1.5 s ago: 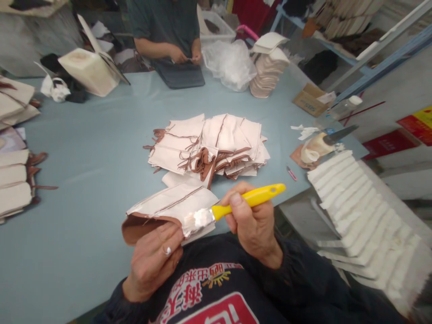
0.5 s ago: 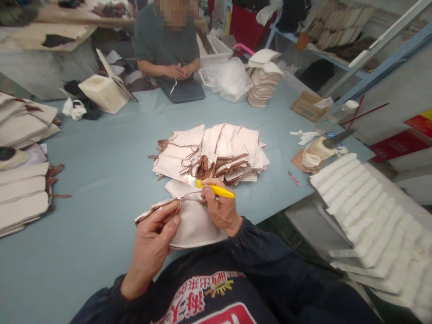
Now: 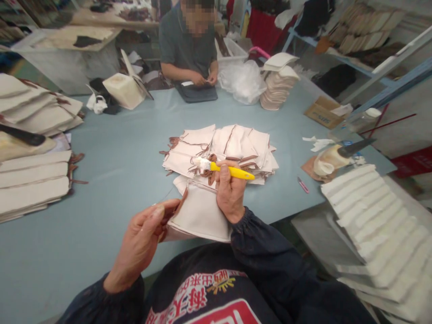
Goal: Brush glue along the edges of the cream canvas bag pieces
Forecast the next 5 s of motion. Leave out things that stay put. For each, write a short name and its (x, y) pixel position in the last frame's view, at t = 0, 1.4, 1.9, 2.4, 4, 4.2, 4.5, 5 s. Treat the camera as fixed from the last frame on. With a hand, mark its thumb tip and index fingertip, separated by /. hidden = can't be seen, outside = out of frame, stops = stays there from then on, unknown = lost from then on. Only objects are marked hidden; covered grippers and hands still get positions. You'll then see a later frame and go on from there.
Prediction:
yellow-handled glue brush: (224, 170) (214, 209) (233, 193) (239, 194) hidden (229, 231) (267, 201) (235, 209)
cream canvas piece with brown trim: (197, 214) (187, 207) (194, 204) (208, 210) (209, 198) (207, 197) (193, 198) (199, 203)
left hand: (165, 208)/(177, 206) (185, 226)/(187, 235) (195, 213)/(191, 225) (195, 212)/(193, 215) (190, 212)/(182, 215) (186, 210)/(184, 214) (187, 220)/(186, 237) (197, 228)/(203, 234)
right hand: (223, 168)/(216, 166) (218, 198)/(212, 208) (238, 179)/(230, 194) (243, 196)/(227, 195) unknown

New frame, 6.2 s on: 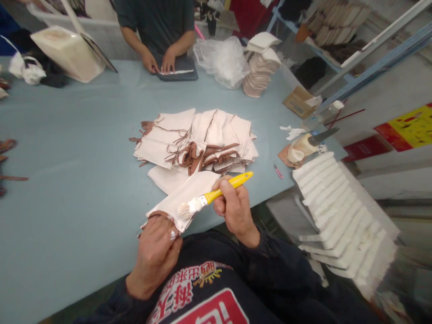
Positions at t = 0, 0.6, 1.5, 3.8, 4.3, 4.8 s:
yellow-handled glue brush: (215, 194) (223, 214) (219, 190) hidden hidden (82, 205)
cream canvas piece with brown trim: (182, 198) (190, 204) (119, 256) hidden outside outside
left hand: (175, 229)/(183, 239) (186, 236)/(194, 241) (31, 277)/(51, 265) unknown
right hand: (225, 179)/(217, 194) (225, 193)/(218, 208) (216, 175)/(215, 188) unknown

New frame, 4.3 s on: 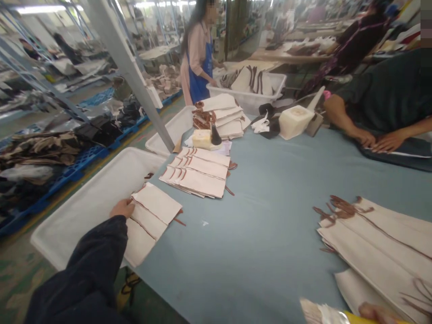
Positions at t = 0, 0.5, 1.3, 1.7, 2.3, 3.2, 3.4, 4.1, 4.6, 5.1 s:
cream canvas piece with brown trim: (361, 290) (361, 290) (361, 290) (361, 290) (361, 290) (361, 290) (361, 290) (392, 304) outside outside
left hand: (136, 201)/(132, 201) (183, 224)/(176, 213) (230, 244)/(219, 225) (219, 233)/(207, 216) (195, 249)/(200, 233) outside outside outside unknown

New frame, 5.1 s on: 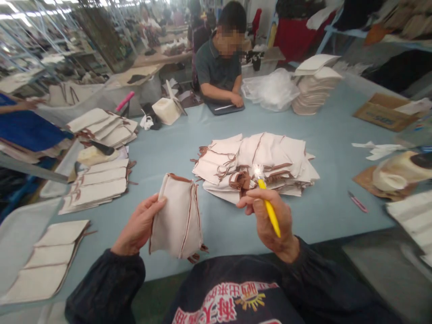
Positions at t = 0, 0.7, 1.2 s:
yellow-handled glue brush: (267, 200) (224, 183) (202, 192)
cream canvas piece with brown trim: (178, 218) (153, 201) (165, 194)
left hand: (170, 199)/(172, 196) (125, 181)/(135, 176) (138, 183)/(138, 184)
right hand: (252, 200)/(246, 196) (207, 186)/(206, 180) (176, 207)/(183, 195)

